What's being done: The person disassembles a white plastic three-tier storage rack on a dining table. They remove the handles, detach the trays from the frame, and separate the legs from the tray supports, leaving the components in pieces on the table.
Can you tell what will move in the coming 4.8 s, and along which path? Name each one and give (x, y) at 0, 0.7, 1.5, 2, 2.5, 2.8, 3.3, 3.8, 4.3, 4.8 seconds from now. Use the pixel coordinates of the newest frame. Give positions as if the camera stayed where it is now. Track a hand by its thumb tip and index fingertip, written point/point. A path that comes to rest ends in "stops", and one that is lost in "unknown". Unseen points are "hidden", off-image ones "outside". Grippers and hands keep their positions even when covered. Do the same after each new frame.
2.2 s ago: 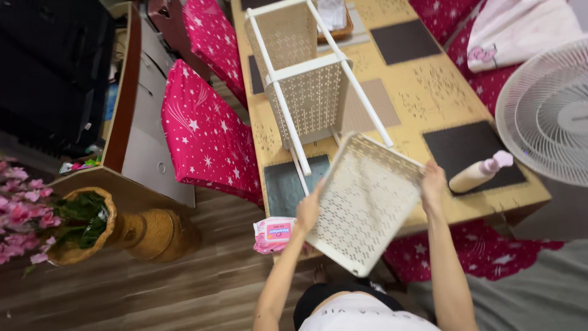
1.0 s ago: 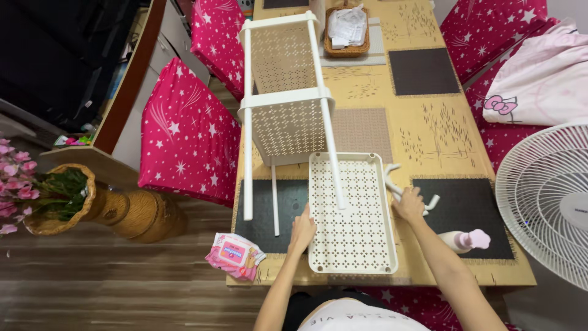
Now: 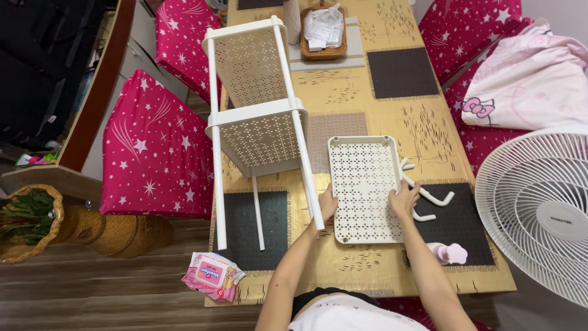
second white perforated tray: (260, 138) (260, 138) (274, 135) (269, 140) (272, 137) (260, 147) (266, 152) (265, 152) (270, 149) (271, 143)
white rack tray with legs: (250, 63) (250, 63) (252, 58) (258, 61) (257, 61) (247, 66) (254, 69) (255, 71) (259, 71) (260, 64)
white plastic pole: (220, 189) (220, 189) (233, 190) (228, 192) (210, 231) (293, 198) (317, 155) (306, 172) (358, 187) (353, 196)
white plastic pole: (309, 171) (309, 171) (309, 171) (309, 171) (309, 171) (309, 171) (327, 183) (322, 184) (352, 203) (351, 199)
left hand: (336, 197)/(333, 183) (340, 226)/(335, 220) (240, 104)/(232, 105) (242, 103)/(243, 107) (246, 103)/(246, 105) (233, 109)/(218, 90) (308, 111)/(286, 113) (303, 111)/(280, 114) (303, 112)/(283, 112) (303, 103)/(282, 106)
right hand: (391, 188)/(401, 176) (340, 153)/(340, 142) (224, 168)/(232, 151) (229, 159)/(220, 158) (221, 201)/(208, 193) (291, 184)/(297, 177) (308, 147)/(314, 144) (315, 133)/(309, 147) (344, 180)/(346, 182) (347, 191)/(352, 188)

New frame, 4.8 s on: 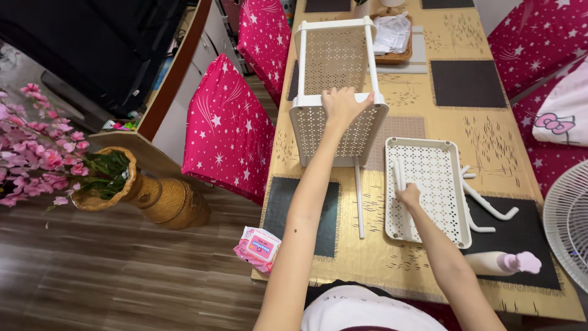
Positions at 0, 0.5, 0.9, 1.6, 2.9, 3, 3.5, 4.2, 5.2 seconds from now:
second white perforated tray: (337, 129) (338, 129) (328, 126) (325, 156) (321, 157) stops
white rack tray with legs: (334, 57) (333, 58) (318, 51) (315, 96) (324, 93) (325, 93) (321, 94) stops
white plastic pole: (403, 195) (399, 188) (431, 197) stops
white plastic pole: (400, 199) (392, 191) (384, 191) stops
white plastic pole: (359, 201) (359, 201) (376, 200) (407, 198) (392, 204) (394, 207) (413, 217) (399, 207) (407, 176)
white plastic pole: hidden hidden (319, 204) (372, 220) stops
left hand: (373, 95)/(350, 97) (381, 113)/(351, 97) (362, 100)/(334, 100) (270, 139)/(270, 139) (385, 154)/(370, 139) (383, 152)/(370, 138) (397, 161)/(391, 151) (397, 208)/(401, 195) (382, 156)/(383, 145)
right hand: (396, 191)/(400, 189) (391, 193)/(405, 185) (388, 175)/(403, 166) (391, 174)/(394, 167) (392, 179)/(381, 176) (392, 184)/(380, 177) (419, 198)/(408, 192) (397, 212)/(397, 202) (372, 203)/(379, 198)

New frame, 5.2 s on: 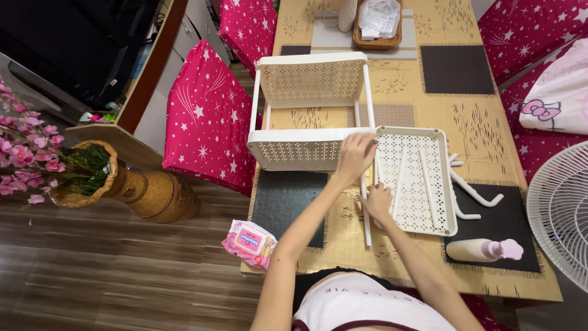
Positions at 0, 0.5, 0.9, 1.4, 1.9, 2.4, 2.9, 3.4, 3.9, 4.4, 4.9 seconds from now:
second white perforated tray: (311, 149) (309, 132) (327, 122) (340, 135) (332, 139) stops
white rack tray with legs: (311, 81) (312, 64) (326, 38) (334, 56) (333, 61) (335, 60) (337, 59) (333, 59) stops
white plastic pole: (366, 210) (378, 192) (392, 180) (391, 177) (382, 184) (388, 187) (379, 188) (387, 188) (379, 186) (377, 176) (399, 191)
left hand: (375, 148)/(376, 137) (369, 110)/(350, 92) (317, 95)/(314, 82) (286, 105)/(292, 99) (386, 100)/(369, 97) (389, 102)/(364, 111) (387, 103)/(366, 109) (386, 102)/(365, 111) (385, 102)/(366, 109) stops
right hand: (365, 194)/(371, 189) (372, 181)/(380, 175) (385, 168)/(394, 156) (381, 157)/(389, 145) (381, 153)/(370, 148) (394, 152)/(375, 145) (389, 153)/(372, 145) (390, 154)/(376, 149) (394, 158)/(382, 147) (386, 161)/(384, 162) (404, 182)/(404, 178)

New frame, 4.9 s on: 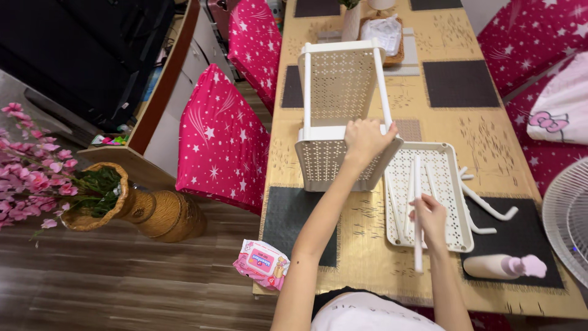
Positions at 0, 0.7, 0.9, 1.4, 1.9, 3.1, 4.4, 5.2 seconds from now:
second white perforated tray: (345, 158) (346, 160) (351, 160) (351, 163) (353, 165) (352, 169) (341, 183) (391, 183)
white rack tray with legs: (340, 85) (340, 86) (339, 87) (342, 87) (345, 88) (349, 93) (338, 86) (366, 81)
left hand: (395, 123)/(378, 127) (392, 119)/(378, 117) (338, 101)/(326, 87) (317, 96)/(321, 103) (315, 88)/(318, 103) (338, 82)/(322, 61) (386, 82)/(390, 93) (324, 84)/(326, 98)
right hand: (416, 200)/(415, 195) (411, 191)/(422, 178) (409, 166)/(417, 152) (304, 150)/(313, 124) (299, 149)/(306, 130) (398, 130)/(412, 123) (397, 161)/(397, 171) (326, 161)/(347, 156)

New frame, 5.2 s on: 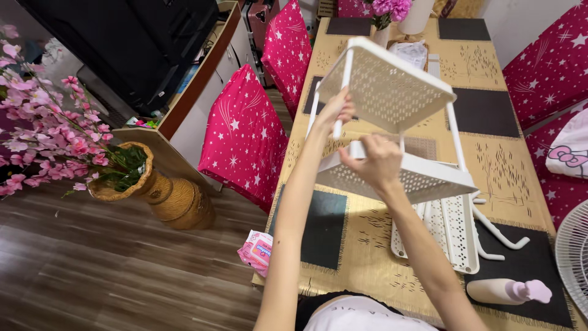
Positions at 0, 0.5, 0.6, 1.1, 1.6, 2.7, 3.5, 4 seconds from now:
second white perforated tray: (400, 177) (365, 195) (363, 197) (346, 198) (341, 200) (340, 201) (355, 183) (362, 196)
white rack tray with legs: (386, 87) (353, 126) (351, 129) (343, 131) (344, 130) (349, 125) (373, 99) (378, 116)
left hand: (346, 87)/(346, 100) (300, 130)/(301, 141) (297, 132)/(298, 143) (289, 142)/(294, 151) (296, 139)/(287, 133) (410, 138)/(410, 147) (386, 95)/(392, 107) (340, 97)/(343, 107)
right hand: (341, 149)/(361, 147) (291, 184)/(306, 177) (287, 185)/(301, 177) (271, 187)/(287, 178) (302, 182)/(307, 169) (417, 196)/(405, 196) (429, 166)/(430, 158) (420, 142)/(413, 141)

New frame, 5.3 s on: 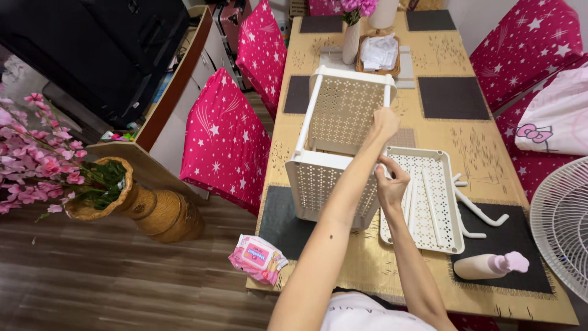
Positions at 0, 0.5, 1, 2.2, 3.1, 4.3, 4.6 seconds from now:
second white perforated tray: (333, 189) (336, 193) (304, 230) (377, 225) (461, 163) (430, 175) (430, 175)
white rack tray with legs: (349, 110) (353, 111) (326, 110) (351, 105) (350, 103) (340, 77) (360, 86)
left hand: (393, 110)/(389, 112) (400, 114)/(398, 116) (384, 94)/(382, 101) (380, 103)/(373, 99) (374, 139)/(369, 125) (327, 164)/(325, 152) (338, 189)/(333, 174)
right hand: (380, 165)/(380, 155) (387, 167)/(386, 157) (365, 202)/(362, 195) (439, 177)/(433, 181) (558, 192)/(531, 187) (408, 153)/(414, 146) (346, 132)/(345, 117)

